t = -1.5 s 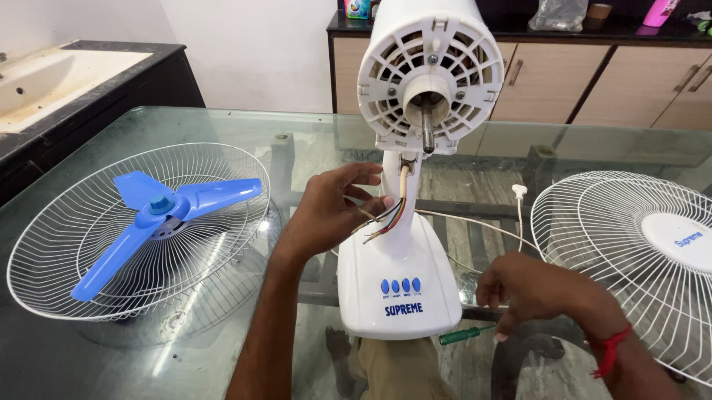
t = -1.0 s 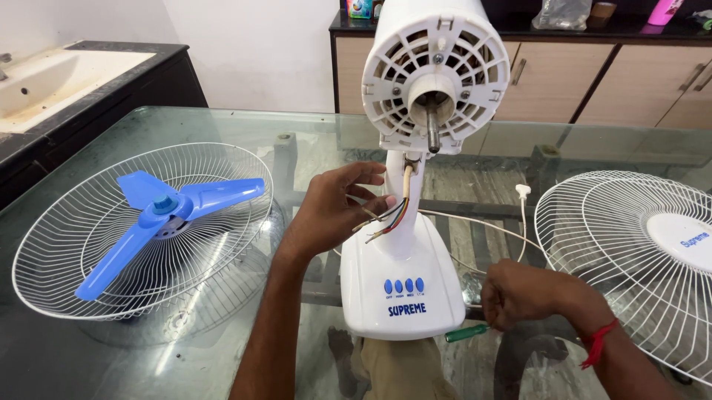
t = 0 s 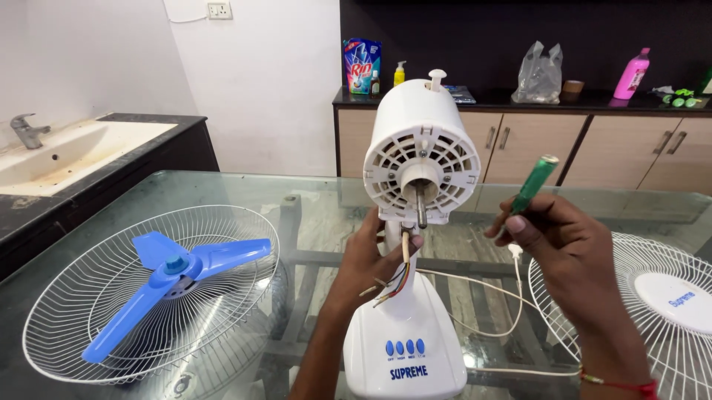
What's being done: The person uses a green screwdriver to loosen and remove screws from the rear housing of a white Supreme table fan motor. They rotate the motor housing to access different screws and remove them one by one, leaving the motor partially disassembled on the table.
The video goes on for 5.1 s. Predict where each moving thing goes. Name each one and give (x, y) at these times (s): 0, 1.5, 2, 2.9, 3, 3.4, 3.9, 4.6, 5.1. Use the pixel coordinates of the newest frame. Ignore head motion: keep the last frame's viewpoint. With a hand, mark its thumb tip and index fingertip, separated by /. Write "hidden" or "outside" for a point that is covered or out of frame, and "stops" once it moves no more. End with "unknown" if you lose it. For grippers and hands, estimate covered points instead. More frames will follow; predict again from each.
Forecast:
green screwdriver: (527, 193) (516, 200) (548, 175) (594, 187) (574, 181) (567, 207) (554, 206) (510, 182) (536, 185)
white table fan motor housing: (421, 153) (428, 168) (429, 162) (431, 163) (430, 164) (432, 161) (426, 165) (413, 152) (411, 155)
left hand: (421, 239)/(403, 217) (427, 261)/(408, 233) (374, 218)/(360, 164) (402, 213)/(373, 184) (400, 211)/(373, 182) (412, 218)/(369, 172) (417, 218)/(354, 160) (426, 216)/(398, 185) (399, 214)/(366, 173)
right hand: (513, 224)/(505, 213) (492, 220)/(495, 201) (515, 202)/(591, 148) (535, 195)/(657, 152) (526, 195)/(644, 154) (516, 203)/(626, 196) (507, 201)/(612, 202) (469, 185)/(553, 164) (494, 187)/(590, 178)

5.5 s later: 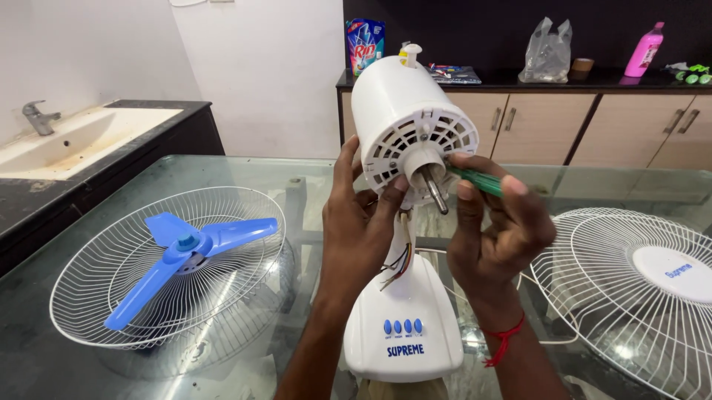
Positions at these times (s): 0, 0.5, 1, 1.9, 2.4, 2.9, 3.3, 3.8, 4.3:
green screwdriver: (481, 180) (505, 188) (516, 200) (507, 202) (511, 203) (499, 220) (495, 221) (492, 222) (489, 225)
left hand: (404, 178)/(358, 138) (393, 178)/(351, 137) (404, 179)/(354, 122) (416, 189)/(357, 133) (431, 203)/(356, 119) (420, 196)/(365, 122) (428, 196)/(367, 114) (409, 193)/(364, 117) (411, 189)/(364, 116)
right hand: (461, 188)/(511, 176) (482, 185)/(550, 206) (496, 198)/(561, 206) (486, 199)/(535, 201) (494, 198)/(544, 203) (476, 214)/(524, 226) (473, 219)/(519, 228) (471, 212)/(513, 225) (464, 215)/(506, 230)

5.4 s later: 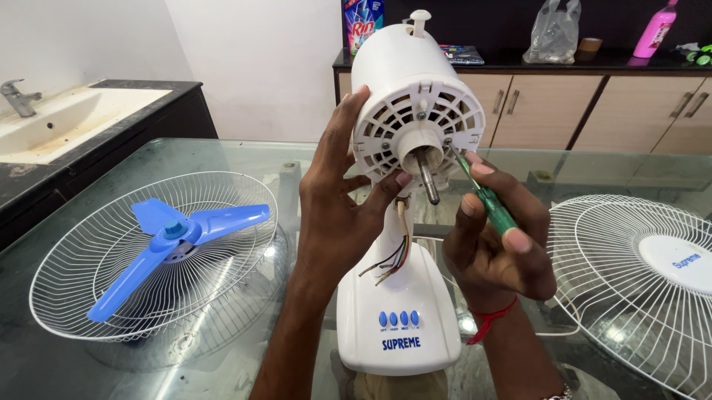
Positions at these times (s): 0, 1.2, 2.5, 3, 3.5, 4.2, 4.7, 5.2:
green screwdriver: (488, 200) (476, 180) (501, 206) (488, 203) (490, 197) (486, 196) (481, 197) (485, 202)
left hand: (409, 176)/(361, 93) (402, 162)/(364, 95) (403, 166)/(354, 97) (402, 167)/(349, 109) (400, 171)/(347, 127) (399, 174)/(349, 141) stops
right hand: (466, 197)/(512, 225) (466, 198)/(515, 200) (482, 207)/(538, 222) (469, 207)/(519, 228) (463, 193)/(520, 215) (462, 194)/(505, 211) (460, 192)/(493, 209) (466, 199)/(495, 212)

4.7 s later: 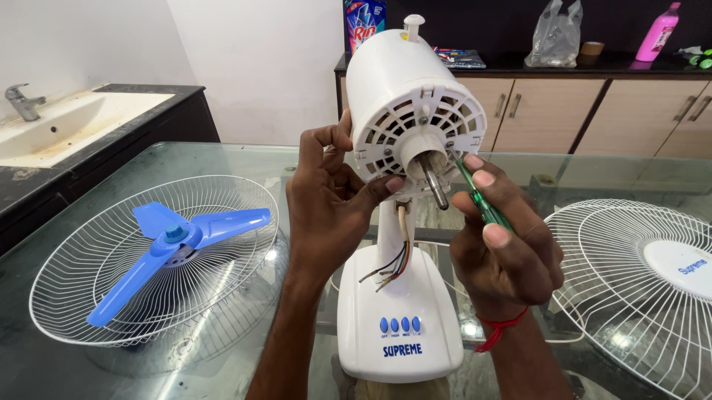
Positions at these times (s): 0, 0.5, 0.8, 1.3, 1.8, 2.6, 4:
green screwdriver: (481, 201) (485, 206) (497, 197) (488, 199) (490, 202) (491, 194) (506, 205)
right hand: (459, 196)/(493, 214) (466, 203)/(494, 217) (467, 196)/(521, 207) (462, 192)/(498, 211) (462, 197)/(504, 212) (470, 197)/(516, 217) (461, 202)/(554, 248)

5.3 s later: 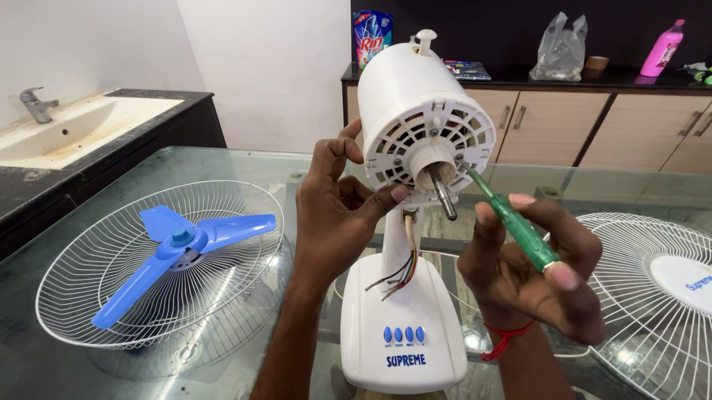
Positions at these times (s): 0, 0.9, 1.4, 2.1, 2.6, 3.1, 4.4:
left hand: (403, 187)/(359, 164) (397, 185)/(368, 130) (396, 184)/(368, 128) (395, 184)/(366, 128) (391, 181)/(363, 126) stops
right hand: (483, 207)/(556, 256) (490, 203)/(562, 250) (487, 203)/(549, 242) (492, 204)/(553, 238) (480, 204)/(544, 253) stops

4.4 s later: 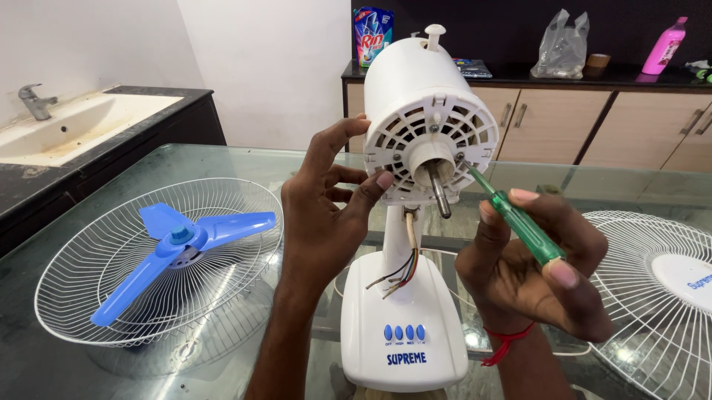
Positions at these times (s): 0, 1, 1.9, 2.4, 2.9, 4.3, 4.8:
right hand: (490, 205)/(555, 254) (489, 204)/(554, 252) (490, 203)/(558, 251) (482, 203)/(555, 252) (492, 205)/(556, 251) (482, 204)/(561, 251) (497, 203)/(568, 246)

